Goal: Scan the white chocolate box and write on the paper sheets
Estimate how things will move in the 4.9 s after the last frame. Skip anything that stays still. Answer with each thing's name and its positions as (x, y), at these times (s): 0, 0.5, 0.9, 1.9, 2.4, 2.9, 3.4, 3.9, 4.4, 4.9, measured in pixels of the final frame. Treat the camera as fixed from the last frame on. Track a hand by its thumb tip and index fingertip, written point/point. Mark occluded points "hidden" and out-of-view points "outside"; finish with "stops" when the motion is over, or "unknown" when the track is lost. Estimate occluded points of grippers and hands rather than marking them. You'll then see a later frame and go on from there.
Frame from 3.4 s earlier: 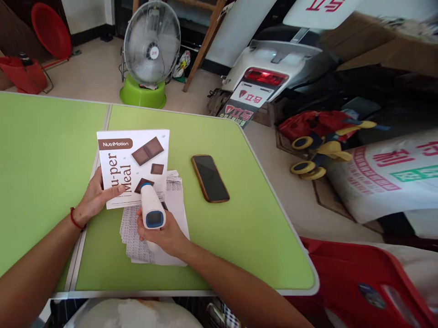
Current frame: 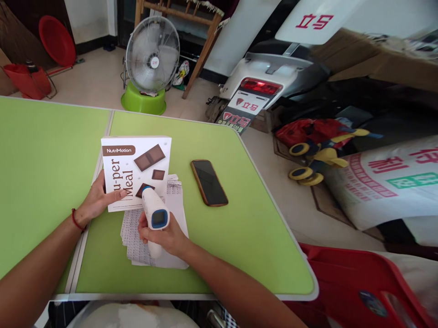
white chocolate box: (136, 172) (136, 172) (136, 173) (96, 149) stops
white and blue handheld scanner: (155, 212) (155, 213) (158, 206) (181, 181) (179, 179) (181, 183) stops
black pen: hidden hidden hidden (173, 225) (173, 225) (172, 223) (182, 211) (181, 211) (169, 211) (171, 212)
left hand: (129, 191)/(122, 174) (128, 191)/(122, 175) (127, 192)/(120, 172) (102, 175)/(59, 148) (143, 226)/(147, 197) (141, 224)/(143, 193) (140, 223)/(137, 196) (141, 226)/(141, 200) stops
right hand: (138, 234)/(140, 227) (136, 236)/(139, 223) (142, 225)/(147, 215) (182, 191)/(183, 178) (180, 187)/(182, 175) (165, 200)/(157, 194) (164, 195)/(164, 188) (155, 199)/(155, 198) (149, 203)/(145, 202) (151, 204)/(145, 204)

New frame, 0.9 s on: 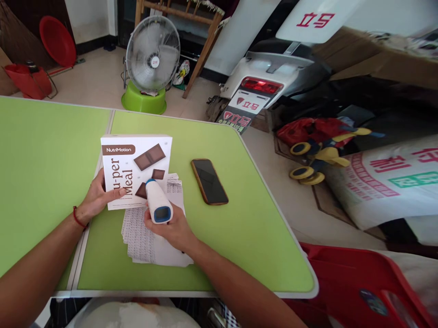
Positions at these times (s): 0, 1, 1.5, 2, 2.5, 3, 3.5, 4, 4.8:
white chocolate box: (136, 171) (97, 148) stops
white and blue handheld scanner: (158, 204) (181, 180) (179, 177) (181, 182) stops
black pen: hidden (173, 224) (173, 224) (172, 221) (182, 209) (182, 209) (169, 210) (171, 211) (173, 209)
left hand: (127, 190)/(120, 171) (103, 173)/(60, 147) (144, 224)/(147, 195) (141, 222)/(143, 191) (141, 222)/(137, 195) (142, 225)/(142, 198) stops
right hand: (143, 223)/(148, 213) (182, 190)/(183, 177) (180, 186)/(182, 174) (165, 199)/(158, 193) (165, 194)/(164, 186) (155, 198)/(155, 196) (150, 202)/(145, 200) stops

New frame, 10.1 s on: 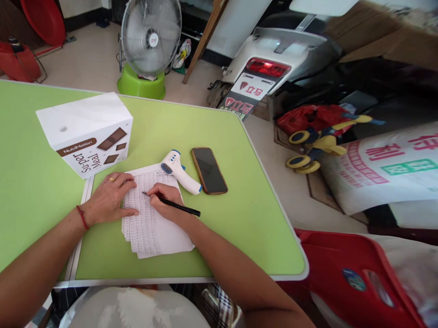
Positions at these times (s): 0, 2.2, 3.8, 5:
white chocolate box: (88, 134) (130, 147) (140, 150) hidden
white and blue handheld scanner: (179, 171) (154, 199) (153, 203) (174, 184)
left hand: (137, 213)/(135, 188) (126, 176)/(120, 157) (130, 180)/(121, 157) unknown
right hand: (152, 196)/(146, 198) (140, 203)/(138, 200) (137, 218)/(142, 211) (162, 197)/(159, 193)

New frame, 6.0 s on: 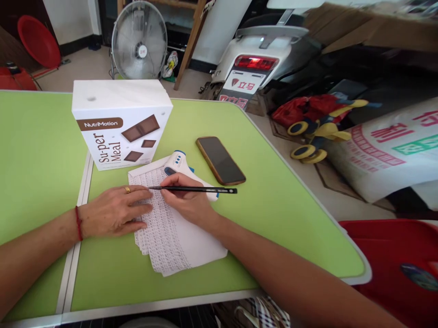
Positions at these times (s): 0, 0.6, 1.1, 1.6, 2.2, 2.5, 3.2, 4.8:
black pen: (194, 189) (186, 191) (186, 193) (188, 192) (189, 193) (190, 193) (192, 191) (177, 224)
left hand: (148, 225)/(152, 210) (144, 218)/(142, 214) (144, 218)/(142, 213) (145, 217)/(142, 212) (145, 217)/(142, 211) (145, 217)/(142, 211) (145, 216)/(143, 211) (118, 176)/(108, 175)
right hand: (161, 191)/(162, 188) (158, 191)/(157, 191) (158, 194)/(157, 195) (160, 193)/(158, 195) (162, 191)/(160, 193) (162, 193)/(161, 194) (164, 191)/(164, 192) (184, 186)/(175, 178)

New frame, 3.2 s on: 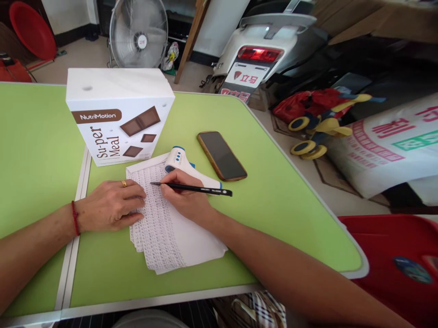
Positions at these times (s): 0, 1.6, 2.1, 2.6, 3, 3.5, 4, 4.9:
white chocolate box: (120, 117) (120, 117) (118, 118) (120, 117) (143, 146) stops
white and blue handheld scanner: (186, 168) (186, 168) (181, 164) (190, 204) (167, 203) (164, 206) stops
black pen: (192, 188) (177, 220) stops
left hand: (144, 213)/(142, 207) (116, 172)/(106, 172) (125, 172)/(116, 148) (116, 160)/(110, 137) (128, 171)/(124, 152) (130, 171)/(125, 151) (131, 171)/(125, 154) (130, 172)/(123, 149)
right hand: (164, 187)/(163, 189) (183, 183)/(174, 174) (184, 177)/(186, 169) (158, 243)/(165, 229) (147, 234)/(153, 221) (140, 239)/(151, 225) (140, 241)/(153, 233) (140, 243)/(149, 226)

